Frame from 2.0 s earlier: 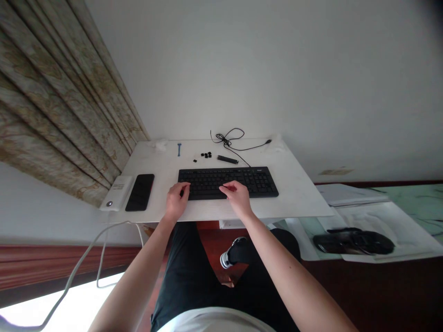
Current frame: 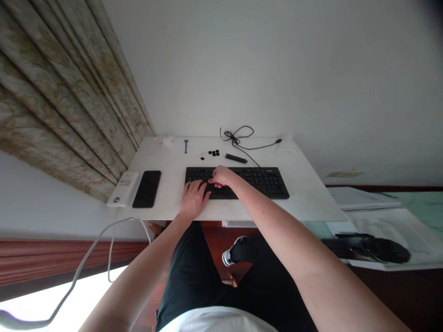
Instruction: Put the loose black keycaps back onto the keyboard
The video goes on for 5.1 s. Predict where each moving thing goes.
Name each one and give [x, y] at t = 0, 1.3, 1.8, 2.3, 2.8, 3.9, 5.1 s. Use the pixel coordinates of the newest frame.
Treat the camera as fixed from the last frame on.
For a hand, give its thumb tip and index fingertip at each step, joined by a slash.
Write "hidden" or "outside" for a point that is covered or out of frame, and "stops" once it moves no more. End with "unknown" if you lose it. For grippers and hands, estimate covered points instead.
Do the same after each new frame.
black keycap: [202, 159] [203, 158] [224, 172] [227, 181] [227, 189] [202, 170] hidden
left hand: [209, 193]/[208, 185] [203, 159]/[204, 160] [223, 171]/[226, 171] [225, 181]/[226, 179] [228, 191]/[229, 189] [207, 192]/[204, 181] [206, 192]/[205, 182]
right hand: [205, 185]/[212, 184] [251, 177]/[251, 185] [259, 175]/[255, 186] [232, 179]/[227, 188] [229, 189]/[227, 189] [202, 172]/[202, 173] [243, 170]/[241, 173]

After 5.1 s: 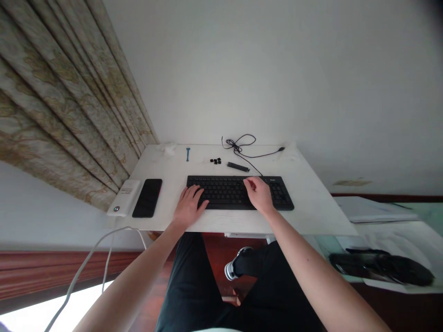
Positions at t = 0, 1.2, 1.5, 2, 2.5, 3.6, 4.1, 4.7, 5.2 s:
black keycap: [215, 162] [216, 162] [217, 162] [233, 185] [250, 196] [232, 186] [233, 187] hidden hidden
left hand: [208, 202]/[207, 191] [217, 165]/[219, 167] [224, 162]/[222, 162] [233, 185]/[233, 185] [227, 203]/[227, 201] [228, 206]/[230, 199] [228, 206]/[230, 198] [228, 205]/[230, 199] [226, 193]/[224, 194]
right hand: [245, 180]/[244, 183] [259, 190]/[260, 194] [260, 190]/[260, 193] [248, 192]/[246, 185] [250, 197]/[248, 197] [232, 189]/[233, 186] [232, 191]/[238, 188] [263, 183]/[267, 194] [258, 188]/[260, 194]

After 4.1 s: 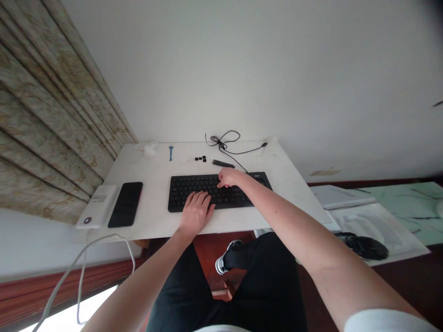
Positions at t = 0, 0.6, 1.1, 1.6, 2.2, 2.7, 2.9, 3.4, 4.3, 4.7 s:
black keycap: [197, 159] [197, 159] [197, 159] [197, 159] [198, 160] [202, 174] [204, 181] [209, 202] [245, 190] [248, 189]
left hand: [213, 206]/[215, 198] [213, 205]/[215, 199] [211, 193]/[209, 194] [200, 164]/[202, 161] [199, 163]/[200, 163] [201, 193]/[203, 189] [202, 200]/[204, 196] [209, 208]/[212, 203] [213, 204]/[212, 195] [214, 204]/[212, 195]
right hand: [218, 190]/[223, 186] [247, 181]/[251, 191] [242, 186]/[245, 191] [243, 185]/[243, 188] [243, 184]/[243, 188] [242, 185]/[243, 188] [243, 185]/[243, 188] [210, 204]/[207, 202] [243, 193]/[243, 187] [246, 194]/[247, 184]

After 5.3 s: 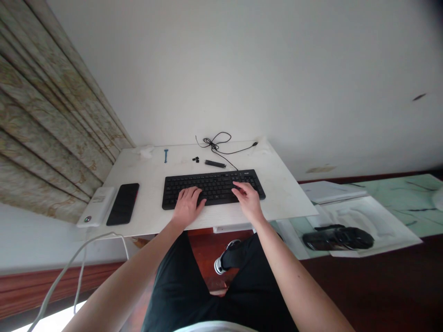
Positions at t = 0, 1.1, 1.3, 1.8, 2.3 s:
black keycap: [234, 185] [234, 194] [237, 193] [258, 178] [248, 174]
left hand: [203, 200]/[203, 192] [205, 201]/[205, 193] [210, 203]/[210, 193] [216, 201]/[217, 193] [212, 203]/[216, 195]
right hand: [233, 189]/[231, 184] [235, 194]/[233, 192] [239, 193]/[238, 192] [255, 179]/[255, 180] [248, 176]/[248, 178]

